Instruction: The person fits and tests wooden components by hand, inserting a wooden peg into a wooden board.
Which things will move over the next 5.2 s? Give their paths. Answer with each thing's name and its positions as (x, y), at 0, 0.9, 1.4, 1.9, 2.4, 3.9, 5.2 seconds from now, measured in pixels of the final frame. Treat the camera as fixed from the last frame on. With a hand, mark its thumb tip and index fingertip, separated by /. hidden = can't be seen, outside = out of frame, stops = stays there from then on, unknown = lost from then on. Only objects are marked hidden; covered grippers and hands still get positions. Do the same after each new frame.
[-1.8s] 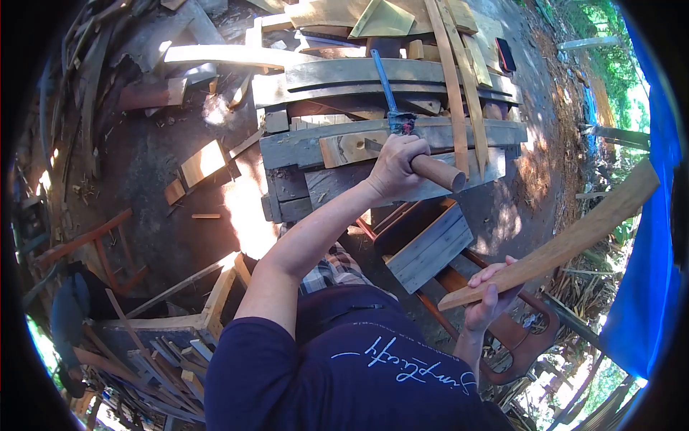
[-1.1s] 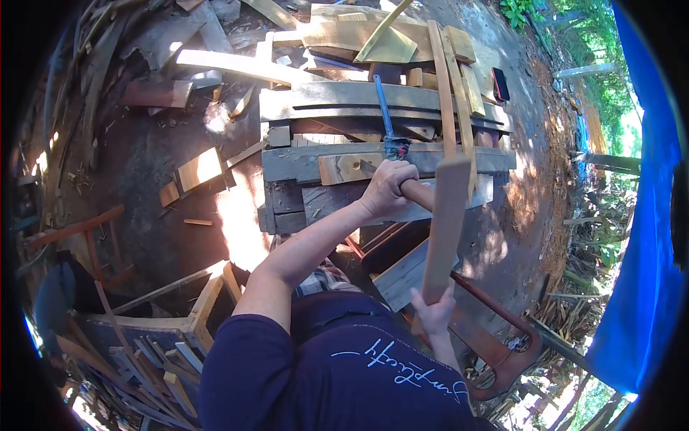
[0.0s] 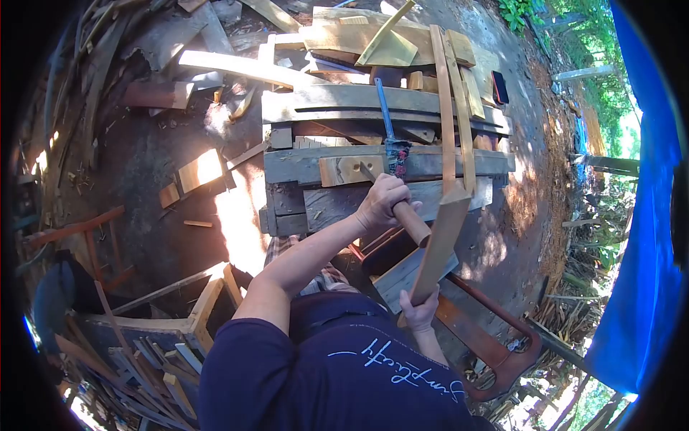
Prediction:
wooden-handled chisel: (396, 205) (396, 205) (399, 189) (324, 177) (396, 210) (273, 247) (388, 186)
curved wooden slat: (436, 256) (490, 307) (469, 274) (427, 268) (450, 281) (373, 152) (437, 220)
left hand: (418, 207)/(403, 201) (416, 205)/(403, 199) (420, 193)/(411, 185) (337, 184)/(331, 171) (409, 227)/(411, 206) (243, 401)/(250, 391) (412, 193)/(397, 183)
right hand: (407, 297)/(427, 285) (421, 306)/(440, 296) (425, 299)/(440, 291) (395, 304)/(407, 292) (410, 307)/(432, 292) (331, 189)/(348, 167) (399, 246)/(419, 239)

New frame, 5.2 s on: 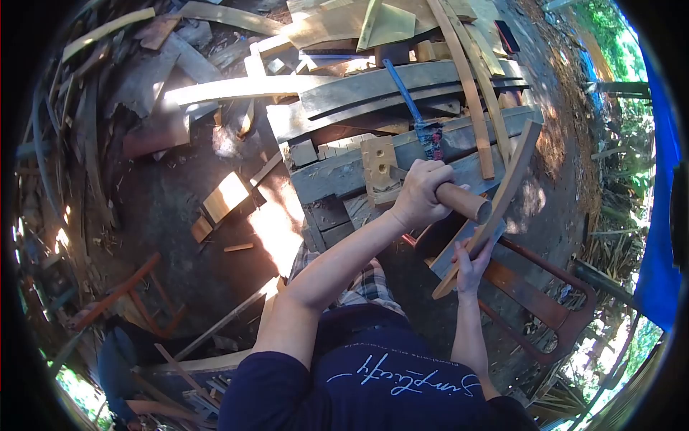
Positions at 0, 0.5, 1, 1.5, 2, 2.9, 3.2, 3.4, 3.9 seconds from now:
wooden-handled chisel: (439, 191) (436, 191) (431, 200) (430, 213) (434, 215) (427, 222) (434, 230) (442, 234) (434, 209)
curved wooden slat: (494, 213) (493, 223) (483, 256) (503, 267) (516, 264) (541, 326) (498, 268) (505, 270) (501, 266)
left hand: (467, 194)/(448, 186) (463, 193)/(444, 187) (456, 198)/(440, 194) (453, 213)/(438, 209) (459, 215)/(443, 210) (448, 224)/(432, 218) (456, 236)/(442, 229) (466, 238)/(452, 231) (458, 212)/(442, 204)
right hand: (457, 243)/(475, 230) (458, 255)/(475, 239) (450, 298)/(468, 286) (455, 301)/(476, 286) (465, 302)/(487, 287) (466, 311)/(492, 303) (460, 307)/(478, 296) (464, 304)/(482, 292) (458, 307)/(477, 294)

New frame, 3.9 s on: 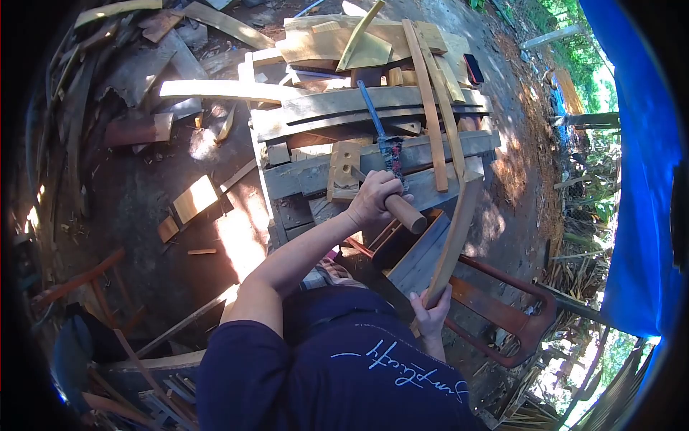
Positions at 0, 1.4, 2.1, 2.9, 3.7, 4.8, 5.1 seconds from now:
wooden-handled chisel: (389, 199) (386, 198) (383, 196) (355, 135) (320, 156) (416, 194) (408, 187)
curved wooden slat: (451, 250) (466, 256) (421, 247) (403, 263) (386, 260) (446, 225) (443, 220)
left hand: (410, 203)/(396, 195) (409, 202)/(395, 195) (405, 200)/(391, 192) (381, 141)/(376, 132) (333, 165)/(329, 146) (425, 202)/(430, 186) (429, 188)/(419, 181)
right hand: (413, 294)/(431, 284) (419, 290)/(439, 281) (398, 286)/(415, 275) (393, 302)/(407, 289) (384, 294)/(397, 277) (442, 245)/(438, 242) (441, 242)/(438, 237)

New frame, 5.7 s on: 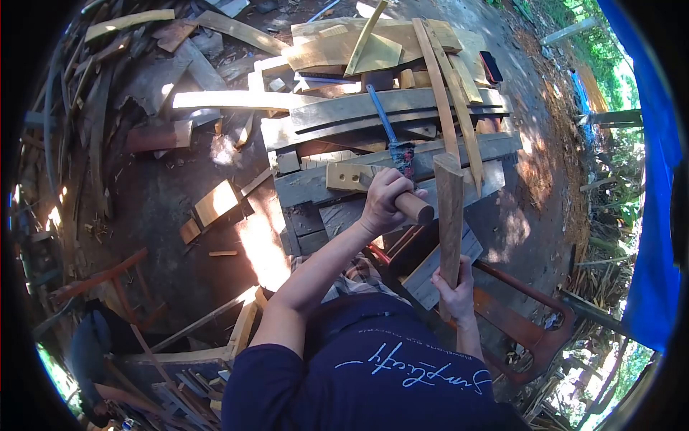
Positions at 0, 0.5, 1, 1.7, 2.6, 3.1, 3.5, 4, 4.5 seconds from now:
wooden-handled chisel: (396, 197) (384, 196) (370, 195) (381, 201) (329, 177) (328, 196) (333, 184) (336, 187) (334, 190)
curved wooden slat: (450, 237) (508, 297) (453, 238) (441, 249) (432, 198) (440, 209) (438, 226) (437, 250) (445, 241)
wooden block with two holes: (352, 178) (352, 178) (352, 178) (352, 178) (352, 178) (349, 184) (351, 186) (326, 181) (357, 189)
left hand: (425, 197)/(408, 193) (411, 192)/(394, 190) (398, 191)/(381, 190) (406, 196)/(390, 194) (328, 156)/(324, 162) (344, 185)/(332, 188) (347, 184)/(332, 178) (357, 181)/(359, 178) (348, 186)/(346, 178)
right hand: (435, 276)/(446, 261) (442, 293)/(451, 282) (431, 274)/(450, 262) (420, 284)/(435, 273) (432, 217)/(437, 206) (446, 230)/(447, 218) (438, 245)/(437, 234) (443, 275)/(444, 259) (446, 269)/(449, 249)

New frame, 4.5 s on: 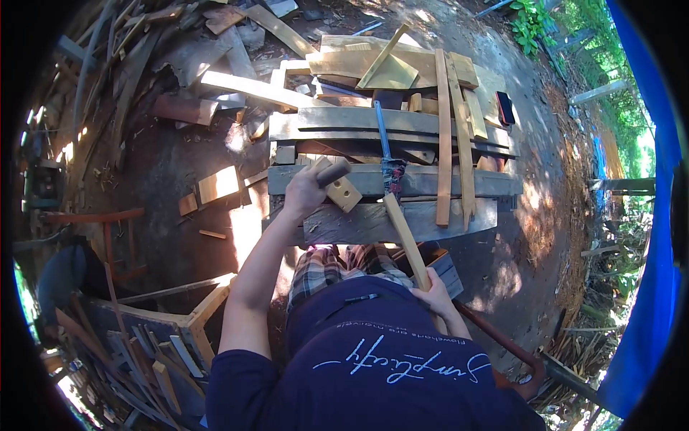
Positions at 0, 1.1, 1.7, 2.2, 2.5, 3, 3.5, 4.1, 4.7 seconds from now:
wooden-handled chisel: (314, 183) (324, 332) (300, 220) (333, 197) (341, 196) (348, 211) (382, 243) (379, 249) (393, 252)
curved wooden slat: (416, 262) (411, 271) (430, 203) (484, 189) (482, 183) (484, 194) (484, 194) (477, 173) (501, 204)
wooden block with two holes: (339, 191) (333, 184) (333, 184) (339, 188) (333, 179) (338, 183) (366, 216) (370, 224) (370, 224)
saw blade with cloth-wrapped handle: (389, 159) (389, 159) (389, 159) (389, 159) (389, 159) (388, 162) (428, 166) (423, 169) (423, 169)
left hand: (328, 183)/(328, 175) (339, 336)/(338, 334) (317, 216)/(293, 198) (356, 194)/(316, 173) (364, 191)/(321, 175) (368, 204)/(333, 182) (397, 235)/(361, 219) (400, 235)/(390, 238) (405, 231)/(396, 237)
right hand: (411, 290)/(419, 272) (436, 285)/(422, 279) (429, 226)/(433, 211) (475, 194)/(488, 182) (476, 191)/(491, 179) (385, 184)/(394, 167) (432, 185)/(440, 170) (471, 180)/(485, 172) (507, 200)/(489, 193)

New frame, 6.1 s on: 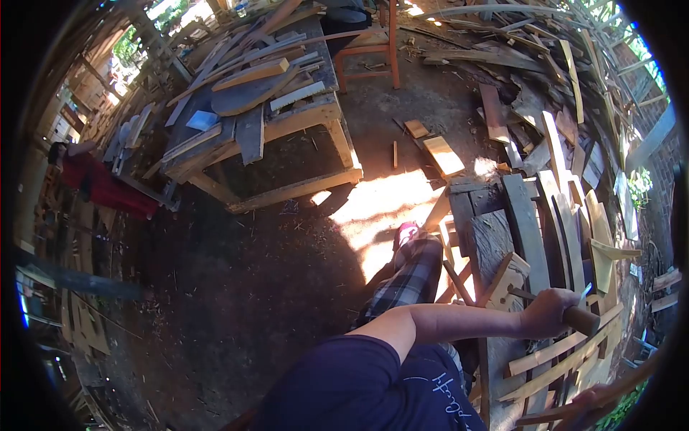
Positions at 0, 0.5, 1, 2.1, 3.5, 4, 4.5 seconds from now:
wooden-handled chisel: (554, 309) (548, 320) (535, 348) (526, 326) (528, 267) hidden hidden
curved wooden slat: (598, 399) (575, 377) (581, 383) (547, 371) (562, 356) (615, 309) (593, 313)
left hand: (572, 321)/(568, 310) (566, 330)/(560, 322) (553, 355)/(544, 348) (547, 337)/(539, 326) (546, 254)/(535, 257) (538, 264)/(531, 242) (530, 262)/(523, 241)
right hand: (567, 392)/(598, 374) (545, 394)/(578, 382) (559, 392)/(579, 378) (512, 387)/(537, 379) (531, 369)/(552, 356) (582, 311)/(607, 277) (561, 307)/(583, 272)

